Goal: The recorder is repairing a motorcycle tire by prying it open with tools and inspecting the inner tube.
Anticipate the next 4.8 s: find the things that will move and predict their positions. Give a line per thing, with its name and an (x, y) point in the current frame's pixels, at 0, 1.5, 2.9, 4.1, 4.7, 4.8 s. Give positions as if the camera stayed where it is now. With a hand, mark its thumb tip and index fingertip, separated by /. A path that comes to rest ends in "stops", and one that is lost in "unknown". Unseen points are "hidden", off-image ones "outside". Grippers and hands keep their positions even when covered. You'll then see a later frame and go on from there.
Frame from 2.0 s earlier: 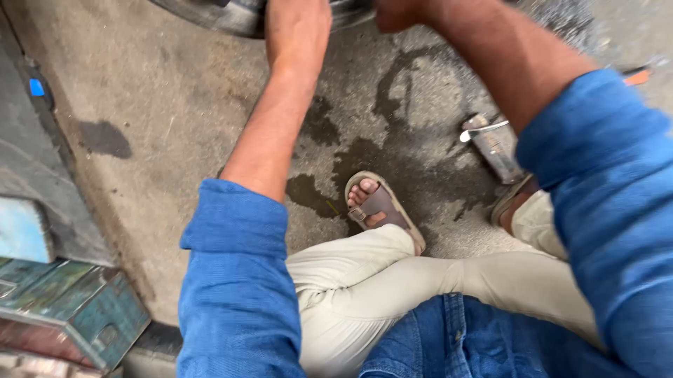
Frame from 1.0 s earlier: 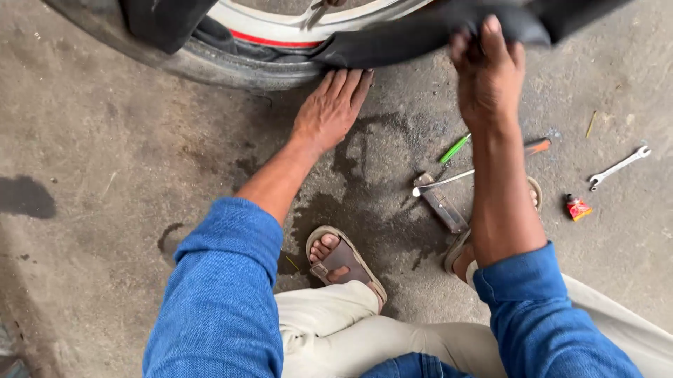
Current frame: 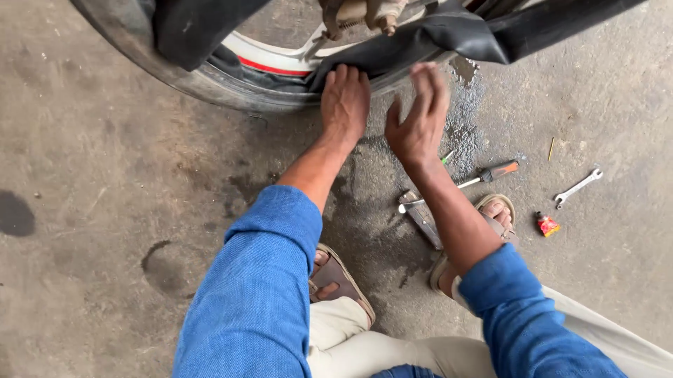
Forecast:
black rubber inner tube: (436, 38) (450, 92) (443, 70) (434, 59) (474, 35) (476, 43)
motorcycle wheel with black tire: (268, 55) (301, 46) (309, 55) outside outside outside
left hand: (358, 96)/(357, 87) (329, 130)/(320, 91) (334, 209)/(336, 164) (354, 243)/(356, 141) (335, 102)/(338, 67) (344, 96)/(353, 63)
right hand: (397, 98)/(418, 65) (336, 129)/(331, 92) (315, 113)/(308, 70) (285, 112)/(279, 69) (375, 92)/(366, 65) (404, 81)/(403, 54)

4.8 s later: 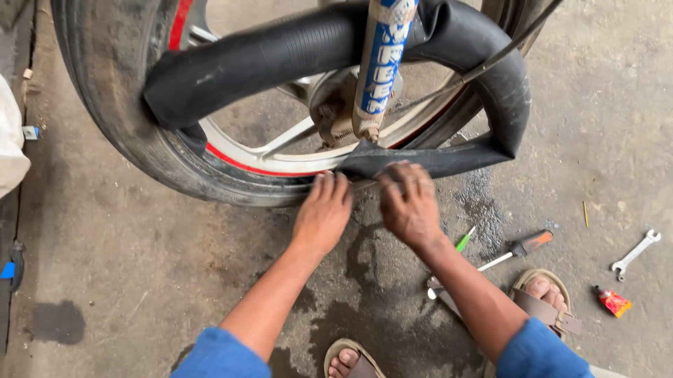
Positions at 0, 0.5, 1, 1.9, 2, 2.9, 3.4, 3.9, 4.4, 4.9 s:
black rubber inner tube: (436, 160) (474, 167) (446, 166) (454, 174) (457, 185) (483, 141) (490, 129) (458, 99) (452, 121) (460, 123)
motorcycle wheel with black tire: (300, 105) (290, 121) (297, 129) (296, 140) (312, 126) (337, 82) (312, 93) (304, 91) (309, 93) (300, 100)
left hand: (335, 208)/(340, 182) (354, 212)/(339, 182) (368, 214)/(357, 190) (379, 239)/(363, 196) (373, 232)/(363, 193) (385, 232)/(385, 222) (394, 213)/(402, 181) (412, 222)/(389, 175) (415, 222)/(386, 175) (407, 223)/(378, 180)
right hand: (386, 192)/(379, 172) (411, 172)/(383, 161) (379, 211)/(361, 182) (378, 224)/(380, 194) (374, 211)/(377, 196) (486, 170)/(541, 160) (573, 90)/(569, 80) (462, 104)/(478, 87) (438, 179)/(455, 162) (402, 187)/(385, 169)

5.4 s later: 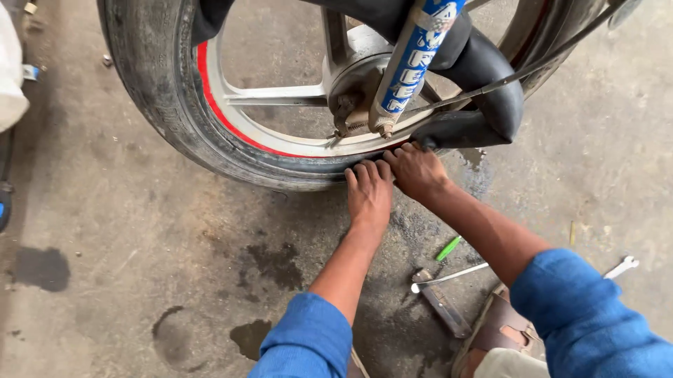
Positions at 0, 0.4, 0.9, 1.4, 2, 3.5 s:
black rubber inner tube: (468, 126) (470, 132) (474, 127) (485, 128) (475, 123) (486, 140)
motorcycle wheel with black tire: (321, 84) (326, 92) (327, 90) (341, 78) (343, 55) (360, 56)
left hand: (378, 188)/(374, 161) (307, 185)/(305, 162) (307, 178)/(299, 165) (311, 182)/(308, 163) (315, 165)/(317, 156) (317, 181)/(328, 173)
right hand: (396, 184)/(394, 159) (356, 202)/(348, 172) (331, 215)/(341, 166) (360, 194)/(355, 161) (370, 170)/(380, 146) (522, 106)/(537, 113)

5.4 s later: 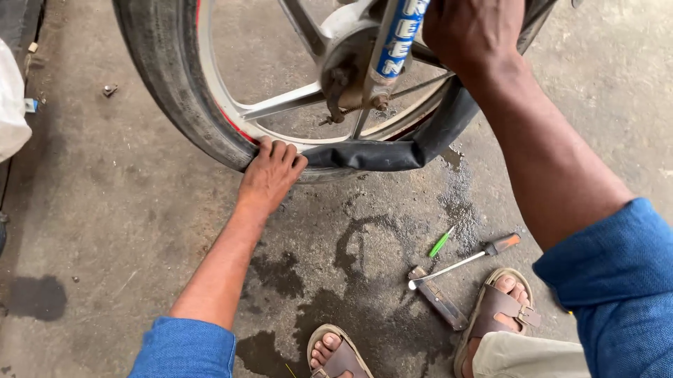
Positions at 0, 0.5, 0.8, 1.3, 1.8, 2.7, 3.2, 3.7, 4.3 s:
black rubber inner tube: (442, 126) (443, 121) (444, 124) (447, 128) (409, 146) (419, 164) (427, 143) (420, 147) (420, 136)
motorcycle wheel with black tire: (321, 68) (319, 71) (313, 68) (325, 66) (314, 63) (319, 99) (321, 88) (325, 98) (322, 103)
left hand: (279, 169)/(292, 154) (224, 108)/(164, 95) (205, 76)/(174, 78) (224, 102)/(198, 101) (199, 21)/outside (297, 220)/(286, 213) (310, 188)/(307, 176) (310, 190)/(307, 183) (323, 196)/(312, 182)
right hand: outside/(449, 10) (412, 4)/(432, 1) unknown

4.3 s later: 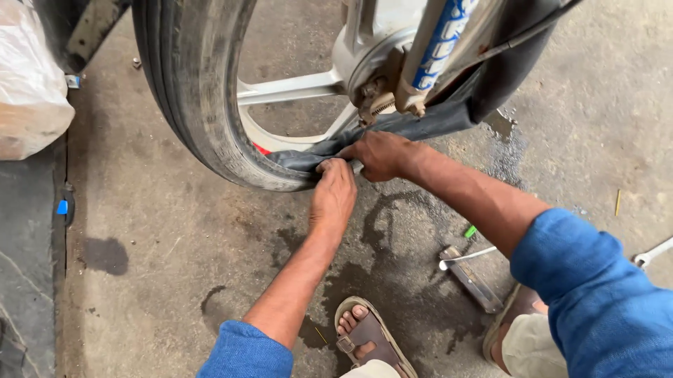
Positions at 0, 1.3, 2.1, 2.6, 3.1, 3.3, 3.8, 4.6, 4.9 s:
black rubber inner tube: (457, 113) (484, 115) (473, 126) (498, 128) (508, 125) (492, 113) (471, 135) (479, 135) (459, 144)
motorcycle wheel with black tire: (342, 73) (342, 59) (338, 71) (361, 58) (361, 62) (344, 51) (354, 48) (344, 70) (343, 76)
left hand: (341, 180)/(330, 164) (314, 166)/(312, 166) (314, 166)/(314, 162) (301, 160)/(297, 147) (324, 160)/(322, 152) (326, 161)/(329, 150) (280, 160)/(282, 150) (333, 193)/(336, 171) (328, 188)/(327, 173)
right hand: (368, 168)/(341, 156) (356, 195)/(343, 146) (344, 184)/(349, 150) (352, 163)/(352, 140) (335, 186)/(333, 161) (376, 195)/(374, 181) (411, 189)/(409, 182) (392, 164)/(380, 148) (367, 218)/(375, 162)

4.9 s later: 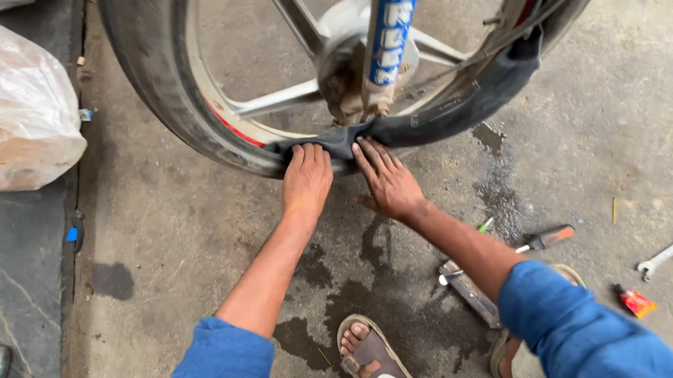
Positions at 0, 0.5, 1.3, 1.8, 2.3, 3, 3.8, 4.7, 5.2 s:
black rubber inner tube: (436, 121) (437, 105) (443, 99) (446, 100) (465, 96) (447, 96) (368, 111) (351, 134) (330, 138)
motorcycle wheel with black tire: (321, 63) (329, 77) (314, 67) (324, 68) (334, 68) (328, 59) (314, 38) (319, 61) (315, 63)
left hand: (316, 170)/(314, 156) (328, 171)/(327, 147) (304, 160)/(305, 142) (308, 153)/(308, 152) (315, 159)/(316, 154) (344, 150)/(340, 140) (305, 136)/(308, 119) (346, 163)/(345, 155) (342, 152)/(340, 135)
right hand: (355, 198)/(357, 142) (364, 163)/(361, 154) (372, 159)/(359, 125) (387, 141)/(382, 132) (378, 160)/(379, 127) (366, 150)/(364, 126) (382, 146)/(383, 118) (373, 162)/(371, 122) (369, 148)/(370, 135)

